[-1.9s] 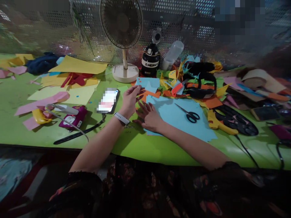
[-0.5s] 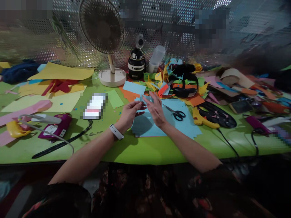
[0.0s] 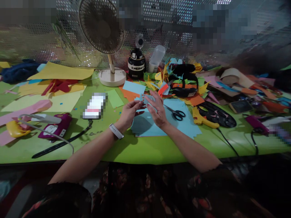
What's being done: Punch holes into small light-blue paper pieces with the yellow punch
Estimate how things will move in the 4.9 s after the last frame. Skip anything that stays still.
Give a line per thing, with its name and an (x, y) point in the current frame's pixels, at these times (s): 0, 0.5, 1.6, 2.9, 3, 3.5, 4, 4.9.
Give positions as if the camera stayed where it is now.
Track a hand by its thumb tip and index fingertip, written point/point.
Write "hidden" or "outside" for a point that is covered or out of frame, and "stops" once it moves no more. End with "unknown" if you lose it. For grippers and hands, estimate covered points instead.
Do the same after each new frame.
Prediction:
small light-blue paper with orange dots: (141, 99) (143, 100) (145, 101) (144, 101) (144, 101) (143, 102) (147, 103) (141, 100)
left hand: (144, 102)/(142, 103) (147, 105)/(146, 105) (146, 102)/(145, 105) (147, 103)/(145, 107) (146, 102)/(145, 106) (148, 106)/(144, 110) (152, 110)/(149, 112) (147, 106)/(144, 105)
right hand: (148, 105)/(143, 97) (151, 99)/(151, 87) (152, 100)/(151, 87) (152, 101)/(151, 89) (152, 101)/(151, 89) (150, 103)/(149, 90) (151, 100)/(152, 88) (153, 98)/(155, 86)

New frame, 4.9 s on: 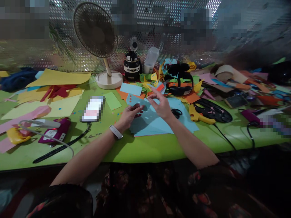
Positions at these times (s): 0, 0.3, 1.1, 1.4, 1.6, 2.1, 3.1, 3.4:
small light-blue paper with orange dots: (137, 101) (132, 100) stops
yellow glue gun: (198, 116) (198, 116) (198, 112) (188, 106) (174, 97) (160, 100) (157, 103) (156, 103)
left hand: (143, 106)/(141, 106) (139, 102)/(137, 103) (139, 102)/(138, 103) (138, 102)/(137, 103) (138, 102)/(137, 103) (138, 102)/(137, 103) (140, 103)/(139, 104) (140, 103)/(139, 104)
right hand: (149, 98)/(150, 87) (186, 100)/(185, 102) (200, 118)/(198, 110) unknown

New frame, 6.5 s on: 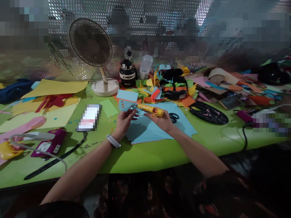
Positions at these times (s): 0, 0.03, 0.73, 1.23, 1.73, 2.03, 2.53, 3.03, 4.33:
small light-blue paper with orange dots: (128, 107) (128, 106) (128, 107) (128, 106) (128, 107) (125, 105) (123, 102) (120, 100) (104, 97)
yellow glue gun: (151, 110) (151, 110) (152, 110) (152, 110) (151, 112) (170, 108) (199, 116) (195, 115) (196, 118)
left hand: (137, 111)/(136, 112) (137, 111)/(136, 112) (137, 111)/(136, 113) (137, 111)/(136, 112) (136, 110)/(135, 112) (134, 108)/(132, 106) (133, 106)/(129, 105) (128, 103)/(124, 102) (112, 100)/(110, 99)

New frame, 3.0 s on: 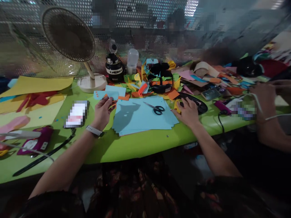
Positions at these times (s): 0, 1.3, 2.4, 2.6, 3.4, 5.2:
small light-blue paper with orange dots: (105, 96) (88, 94) (96, 97) (90, 97) (90, 96) (112, 103)
left hand: (113, 98)/(110, 98) (97, 96)/(95, 96) (103, 99)/(101, 99) (98, 98)/(95, 98) (98, 98)/(96, 98) (120, 108)/(120, 107)
right hand: (174, 110)/(177, 103) (108, 127)/(109, 115) (122, 106)/(115, 108) (115, 120)/(114, 114) (106, 117)/(106, 113) unknown

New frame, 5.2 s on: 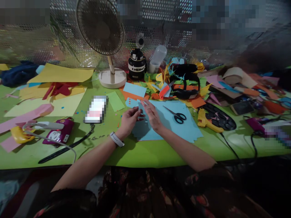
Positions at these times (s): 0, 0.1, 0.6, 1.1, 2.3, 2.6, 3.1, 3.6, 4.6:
small light-blue paper with orange dots: (135, 104) (134, 104) (135, 103) (137, 103) (139, 104) stops

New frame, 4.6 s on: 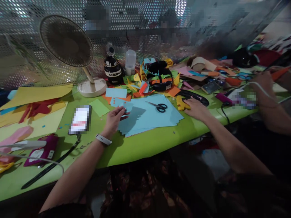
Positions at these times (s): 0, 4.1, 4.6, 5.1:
small light-blue paper with orange dots: (121, 104) (115, 102) stops
yellow glue gun: (182, 104) (137, 107) stops
right hand: (185, 110)/(182, 102) (131, 111)/(137, 113) (132, 111)/(139, 113) (131, 111)/(140, 114)

